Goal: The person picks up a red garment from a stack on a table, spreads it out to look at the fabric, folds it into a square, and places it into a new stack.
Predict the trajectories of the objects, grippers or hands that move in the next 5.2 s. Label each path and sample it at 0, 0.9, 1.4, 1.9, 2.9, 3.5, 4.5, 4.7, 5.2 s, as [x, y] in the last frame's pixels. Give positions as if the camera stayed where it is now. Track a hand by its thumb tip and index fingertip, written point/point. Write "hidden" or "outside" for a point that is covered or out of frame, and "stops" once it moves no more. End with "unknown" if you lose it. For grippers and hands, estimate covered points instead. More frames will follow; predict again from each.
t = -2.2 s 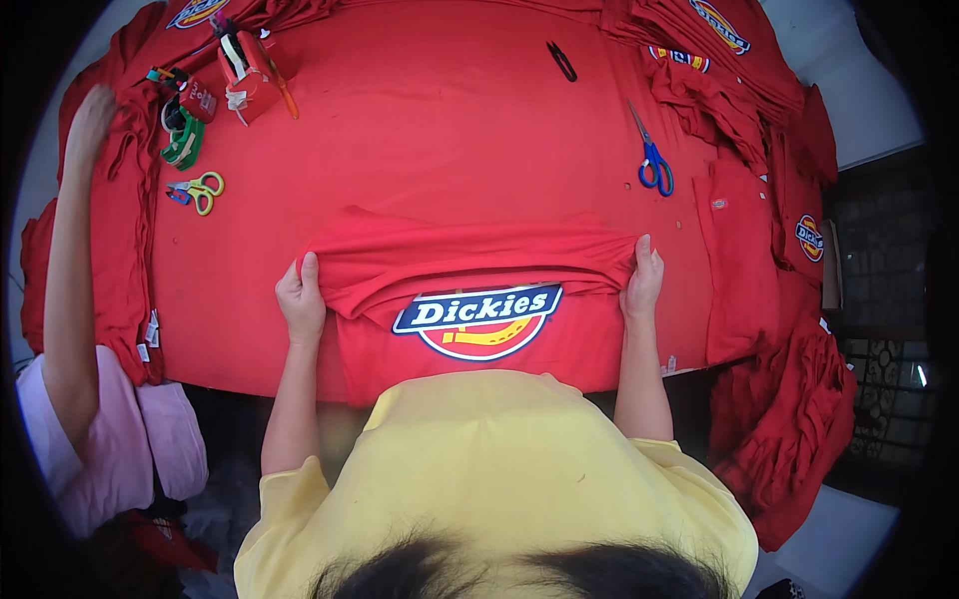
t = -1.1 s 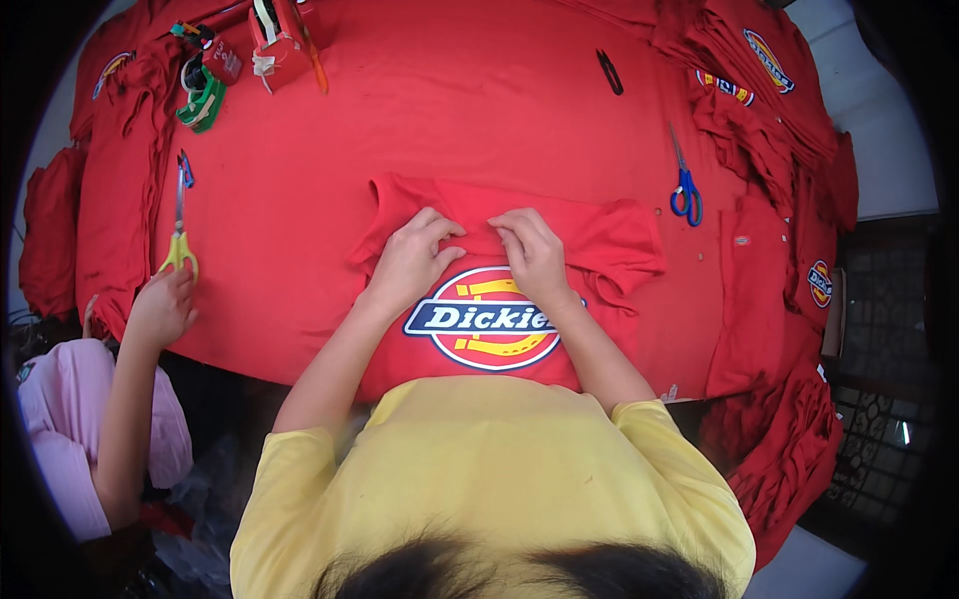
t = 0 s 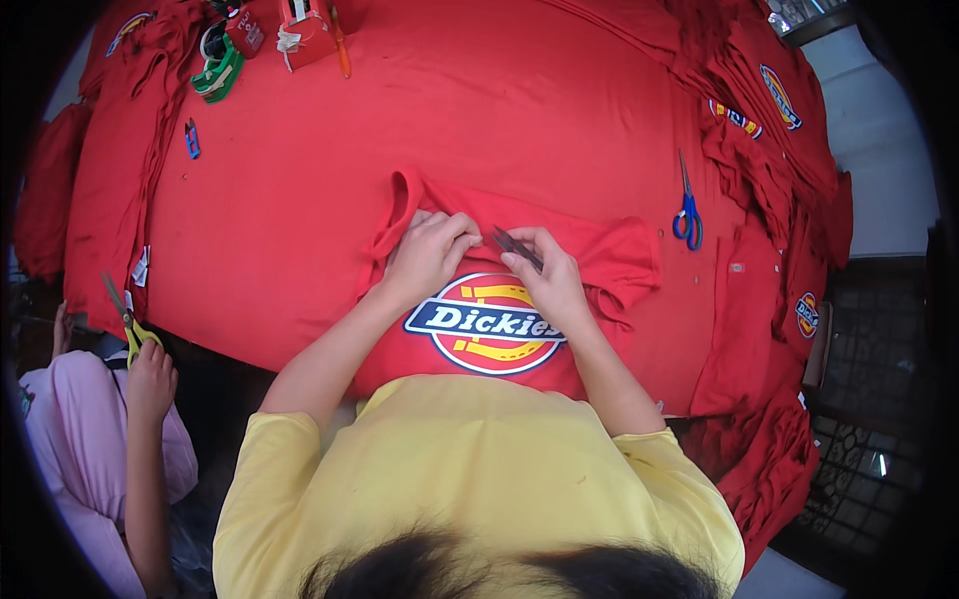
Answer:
red Dickies logo shirt: [494, 297] [500, 289] [501, 252] [478, 271] [514, 334] [514, 345] [492, 388] [497, 360] [509, 407]
black thread snips: [517, 249] [646, 244] [646, 163] [642, 111] stops
left hand: [470, 239]/[466, 236] [377, 223]/[373, 208] [376, 67]/[387, 82] [362, 328]/[341, 325] [389, 317]/[390, 311] [369, 388]/[377, 388] [317, 415]/[316, 403] [308, 405]/[305, 390] [354, 443]/[351, 393]
right hand: [509, 255]/[511, 235] [617, 265]/[643, 230] [647, 135]/[651, 127] [416, 102]/[416, 92] [625, 236]/[617, 232] [620, 220]/[610, 219] [657, 190]/[635, 185] [660, 200]/[637, 183] [620, 237]/[605, 228]

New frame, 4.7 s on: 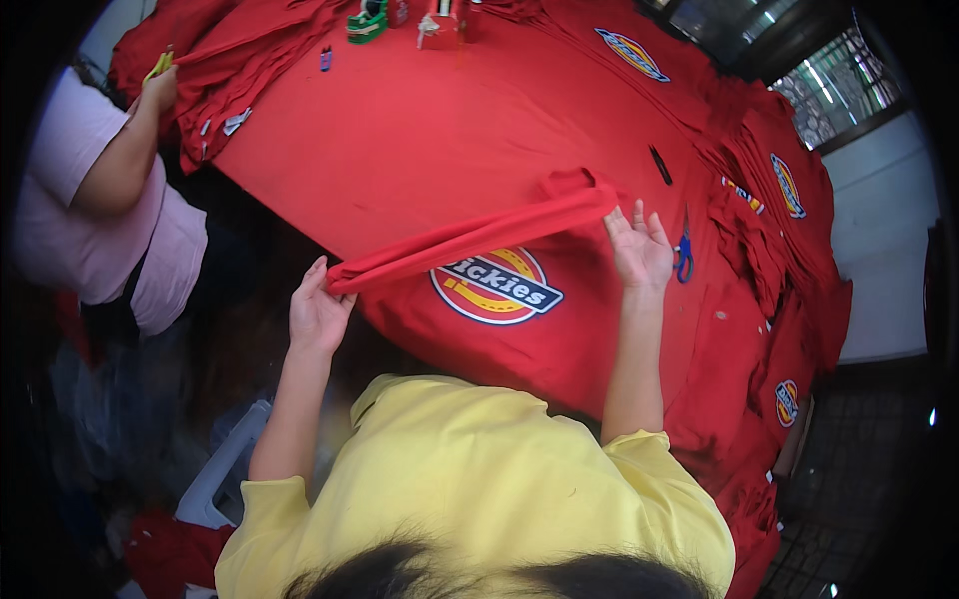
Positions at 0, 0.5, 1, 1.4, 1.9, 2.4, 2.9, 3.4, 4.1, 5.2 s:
red Dickies logo shirt: [494, 277] [496, 287] [486, 264] [514, 266] [523, 255] [531, 203] [468, 198] [456, 189] [466, 195] [500, 235]
small piece of white tape: hidden hidden hidden hidden hidden hidden hidden [451, 8] [454, 128] [402, 139]
left hand: [318, 266]/[321, 256] [358, 262]/[379, 226] [418, 236]/[428, 217] [447, 222]/[444, 236] [469, 243]/[464, 223] [478, 98]/[480, 96] [434, 157]/[442, 153] [433, 152]/[443, 152] [435, 149]/[455, 145] [401, 126]/[397, 121]
right hand: [655, 213]/[639, 197] [614, 211]/[605, 201] [460, 237]/[464, 226] [499, 227]/[495, 238] [492, 262]/[498, 242] [612, 113]/[614, 98] [457, 23]/[462, 26] [451, 18]/[458, 17] [463, 124]/[477, 123] [598, 288]/[611, 281]

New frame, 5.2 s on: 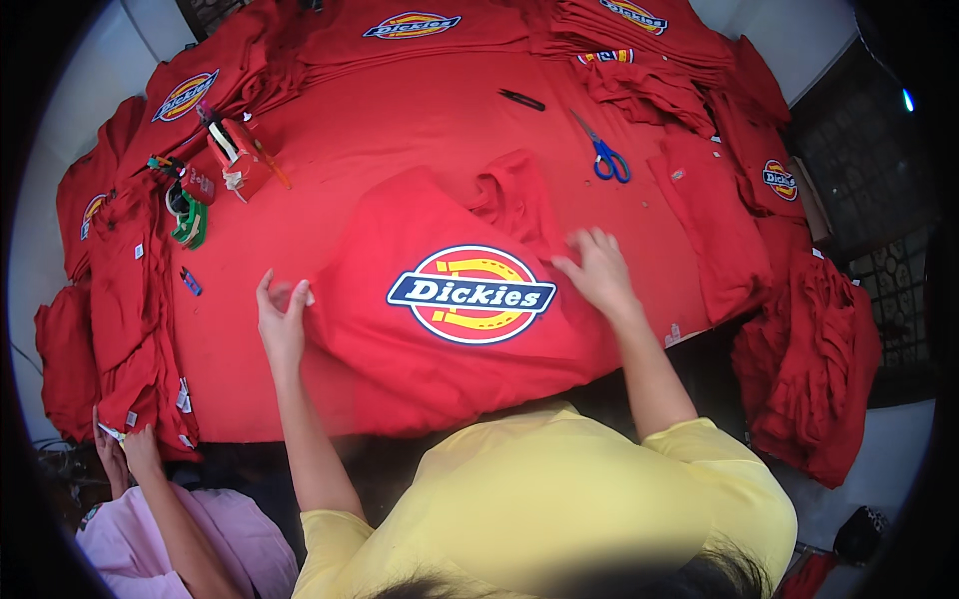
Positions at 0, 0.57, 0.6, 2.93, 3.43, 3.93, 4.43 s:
red Dickies logo shirt: [457, 299] [444, 302] [442, 303] [188, 127] [424, 264] [432, 180] [468, 268]
small piece of white tape: [309, 297] [310, 294] [310, 294] hidden hidden [166, 232] [334, 344]
left hand: [298, 285]/[290, 282] [461, 327]/[468, 315] [460, 329]/[466, 318] unknown
right hand: [568, 259]/[574, 242] [525, 313]/[506, 301] [517, 323]/[496, 311] [747, 118]/[745, 99] [698, 72]/[679, 60] [735, 145]/[722, 125] [637, 272]/[635, 262]

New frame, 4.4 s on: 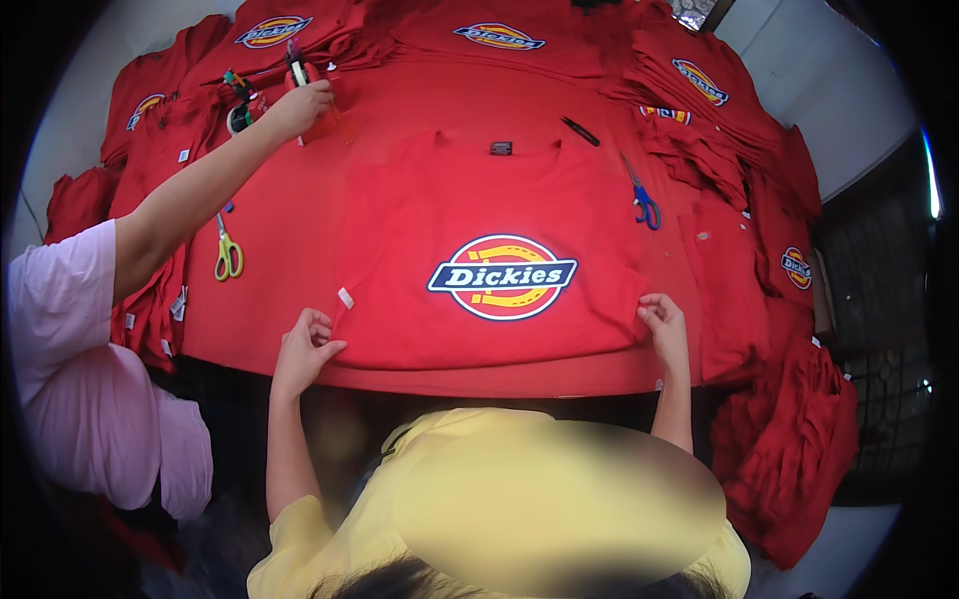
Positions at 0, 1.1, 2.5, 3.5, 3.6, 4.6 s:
red Dickies logo shirt: [491, 262] [483, 256] [501, 235] [459, 278] [452, 277] [465, 272]
small piece of white tape: [345, 298] [399, 337] [379, 234] [398, 275] stops
folded red shirts with half logo showing: [689, 147] [689, 147] [689, 147] [701, 144] [696, 143] [677, 253]
left hand: [340, 342]/[326, 325] [409, 372]/[447, 347] [325, 285]/[338, 265] [363, 334]/[332, 331] [361, 337]/[329, 331] [377, 330]/[363, 314]
right hand: [643, 309]/[644, 300] [542, 264]/[546, 247] [559, 357]/[557, 342] [656, 169]/[667, 146] [653, 154]/[662, 127] [699, 310]/[692, 285]

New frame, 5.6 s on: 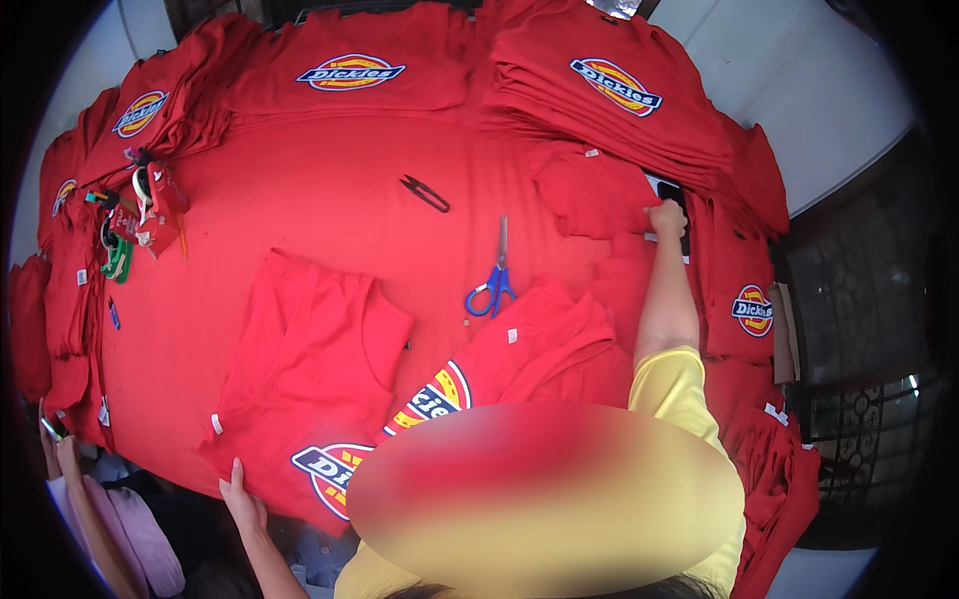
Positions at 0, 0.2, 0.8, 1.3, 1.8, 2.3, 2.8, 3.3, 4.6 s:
red Dickies logo shirt: [307, 389] [305, 390] [289, 424] [289, 424] hidden hidden hidden hidden hidden
folded red shirts with half logo showing: [517, 359] [517, 359] [517, 359] [517, 359] [517, 359] [513, 375] [510, 367] [578, 240] hidden
folded plain red shirts: [593, 190] [593, 185] [519, 204] [270, 414] [287, 438] [318, 402] [325, 379] [323, 392] [563, 185]
left hand: [235, 461]/[230, 445] [235, 460]/[231, 443] [296, 484]/[284, 459] [243, 459]/[230, 424] [280, 496]/[260, 471] [274, 376]/[229, 342] [323, 383]/[258, 340] [322, 398]/[270, 357] [533, 275]/[552, 234]
right hand: [649, 208]/[665, 203] [659, 184]/[668, 173] [712, 137]/[686, 102] [360, 296]/[338, 263] [386, 421]/[385, 393] [490, 458]/[488, 448] [497, 397]/[546, 386] [630, 223]/[626, 213] [598, 192]/[635, 194]

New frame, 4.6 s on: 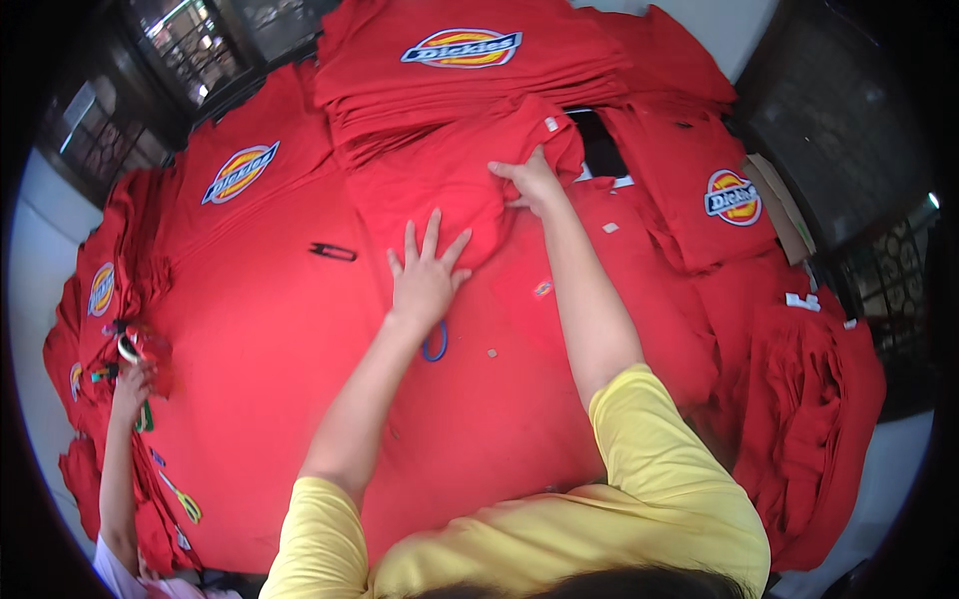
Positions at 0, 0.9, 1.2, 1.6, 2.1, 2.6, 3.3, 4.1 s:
black thread snips: [333, 252] [329, 223] [335, 228] stops
blue-handled scissors: [435, 338] [351, 333] [336, 279] [341, 272] [352, 273] stops
left hand: [467, 277]/[467, 230] [400, 358]/[364, 325] [375, 303]/[345, 272] [409, 309]/[382, 276] [508, 402]/[502, 366] [542, 387]/[542, 333] [377, 557]/[382, 552] [458, 527]/[471, 509]
right hand: [500, 165]/[548, 144] [342, 243]/[338, 231] [378, 249]/[375, 232] [616, 318]/[636, 277] [630, 332]/[662, 296] [640, 441]/[653, 427] [385, 524]/[381, 493] [803, 512]/[822, 512]

